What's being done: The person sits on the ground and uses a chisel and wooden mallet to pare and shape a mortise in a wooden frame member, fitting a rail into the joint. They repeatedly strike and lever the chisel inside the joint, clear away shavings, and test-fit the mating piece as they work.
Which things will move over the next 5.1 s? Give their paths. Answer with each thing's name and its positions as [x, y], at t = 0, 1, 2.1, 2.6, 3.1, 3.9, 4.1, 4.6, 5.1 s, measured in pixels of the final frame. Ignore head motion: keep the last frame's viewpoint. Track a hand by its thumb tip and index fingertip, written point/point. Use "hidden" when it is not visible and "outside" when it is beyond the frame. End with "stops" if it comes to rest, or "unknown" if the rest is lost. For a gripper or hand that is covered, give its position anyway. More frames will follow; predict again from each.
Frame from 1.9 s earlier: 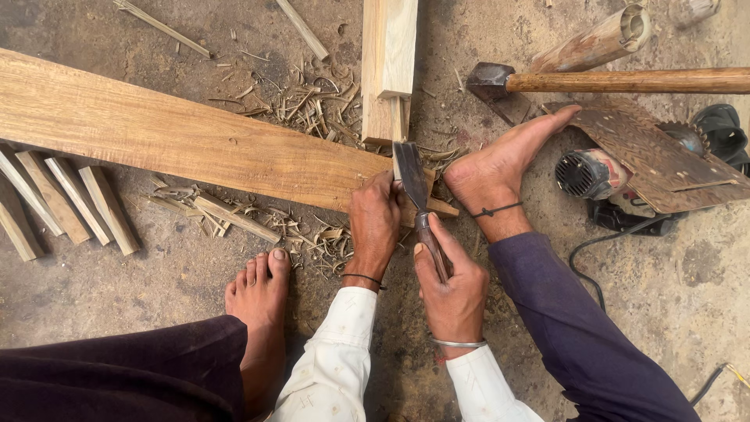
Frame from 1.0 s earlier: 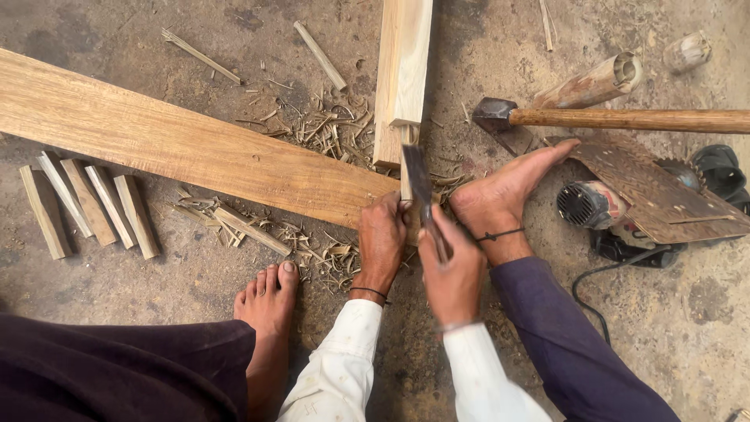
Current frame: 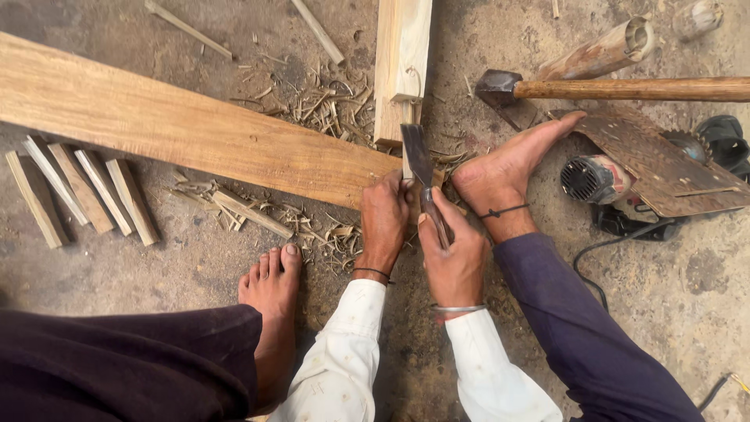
wide chisel with dark wooden handle: [425, 189] [427, 199] [421, 165] [425, 187] [421, 159] [427, 218] [426, 216] [425, 230] [426, 212]
left hand: [402, 188]/[404, 191] [400, 185]/[402, 188] [399, 183]/[406, 187] [405, 185]/[408, 187] [404, 177]/[404, 185] [402, 173]/[403, 166] [401, 174]/[401, 166] [395, 175]/[397, 163] [400, 176]/[403, 169]
right hand: [426, 222]/[438, 192] [427, 229]/[437, 199] [421, 192]/[431, 164] [424, 203]/[434, 176] [422, 179]/[429, 156] [423, 245]/[434, 219] [424, 247]/[434, 218] [426, 261]/[437, 230] [426, 246]/[438, 217]

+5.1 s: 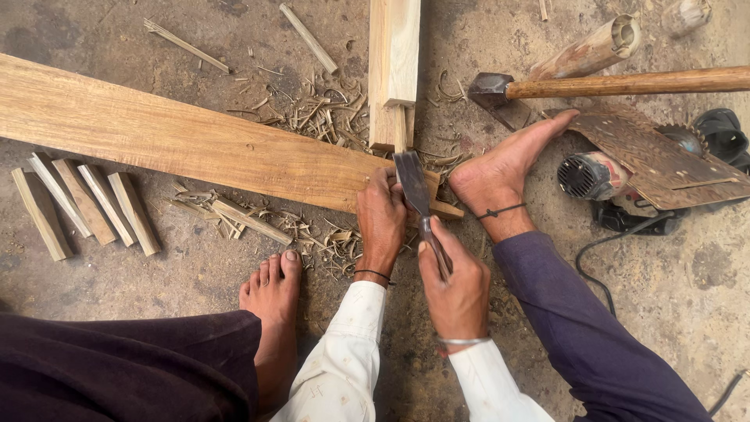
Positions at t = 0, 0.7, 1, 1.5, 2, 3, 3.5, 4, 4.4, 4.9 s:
wide chisel with dark wooden handle: [424, 216] [418, 178] [416, 176] [415, 157] [421, 210] [424, 219] [421, 215] [420, 204] [422, 215] [429, 170]
left hand: [398, 181]/[400, 174] [401, 178]/[399, 172] [402, 180]/[401, 174] [402, 177]/[402, 171] [398, 175]/[405, 171] [398, 182]/[409, 187] stops
right hand: [426, 249]/[436, 220] [420, 207]/[430, 182] [420, 199]/[430, 173] [424, 181]/[433, 159] [421, 242]/[429, 216] [430, 258]/[436, 231] [425, 243]/[431, 216] [423, 222]/[429, 199] [426, 238]/[433, 215] [432, 198]/[434, 177]

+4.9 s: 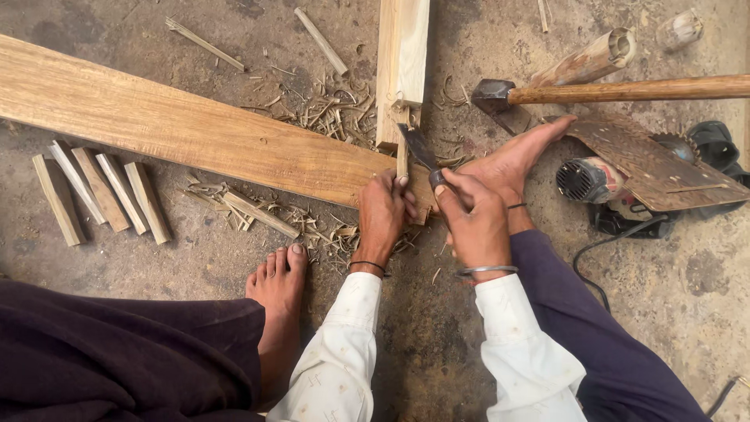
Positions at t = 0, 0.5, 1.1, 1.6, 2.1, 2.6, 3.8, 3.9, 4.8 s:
wide chisel with dark wooden handle: [432, 171] [418, 179] [420, 210] [455, 178] [428, 224] [424, 225] [427, 217] [426, 203] [421, 190]
right hand: [435, 198]/[437, 178] [417, 199]/[423, 180] [418, 229]/[425, 209] [458, 203]/[464, 184] [427, 248]/[436, 224] [426, 257]/[432, 236] [431, 239]/[436, 216] [428, 238]/[431, 219] [423, 201]/[428, 182]

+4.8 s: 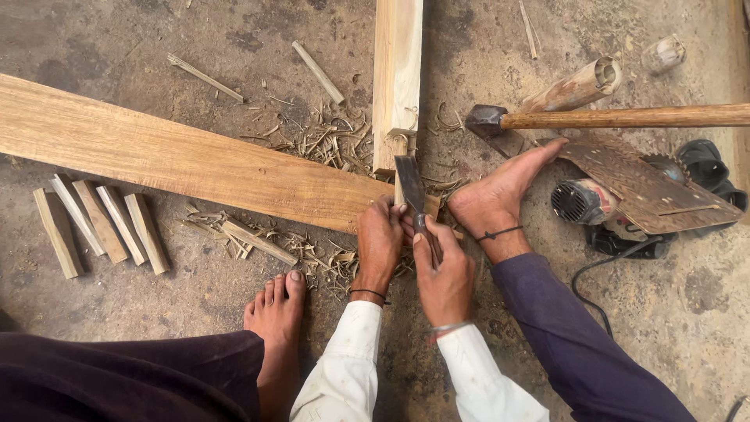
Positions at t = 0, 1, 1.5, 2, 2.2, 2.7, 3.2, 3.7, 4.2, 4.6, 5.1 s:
wide chisel with dark wooden handle: [418, 213] [423, 224] [423, 237] [422, 207] [420, 210] [418, 185] [422, 212] [420, 187] [421, 192] [418, 212] [421, 221]
left hand: [398, 203]/[404, 204] [397, 196]/[408, 208] [396, 198]/[408, 209] [397, 199]/[408, 212] [398, 199]/[407, 209] [396, 196]/[401, 205] [403, 200]/[408, 207] [403, 201]/[408, 211] [400, 196]/[396, 191] [394, 201]/[390, 196] [399, 201]/[396, 199]
right hand: [420, 224]/[424, 205] [424, 253]/[430, 231] [425, 264]/[432, 240] [424, 233]/[430, 214] [421, 231]/[426, 210] [422, 211]/[431, 194] [421, 228]/[429, 208] [419, 213]/[427, 194] [422, 215]/[427, 196] [419, 234]/[425, 212] [421, 240]/[429, 217]

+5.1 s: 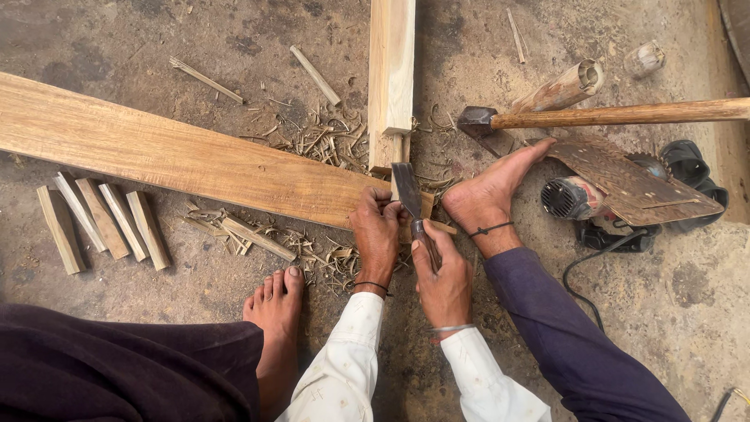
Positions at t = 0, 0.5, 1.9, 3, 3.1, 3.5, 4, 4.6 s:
wide chisel with dark wooden handle: [416, 219] [418, 187] [416, 186] [418, 203] [416, 196] [414, 214] [415, 188] [427, 196]
right hand: [416, 238]/[423, 215] [418, 206]/[428, 186] [416, 208]/[420, 192] [418, 229]/[421, 210] [417, 222]/[422, 204] [416, 239]/[421, 218] [415, 204]/[423, 191] [431, 218]/[434, 200]

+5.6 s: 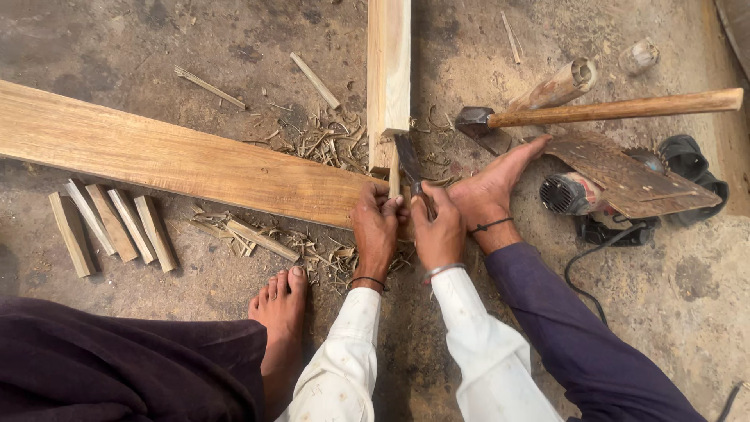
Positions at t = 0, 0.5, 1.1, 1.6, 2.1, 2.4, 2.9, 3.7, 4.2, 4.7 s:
wide chisel with dark wooden handle: [416, 184] [417, 193] [419, 208] [418, 213] [417, 218] [415, 220] [416, 227] [413, 243] [414, 234] [412, 223]
right hand: [417, 199]/[425, 182] [420, 211]/[425, 194] [420, 231]/[426, 211] [419, 237]/[427, 215] [417, 246]/[425, 223] [415, 249]/[423, 225] [416, 257]/[420, 232] [412, 256]/[417, 231] [418, 266]/[426, 241] [415, 248]/[420, 224]

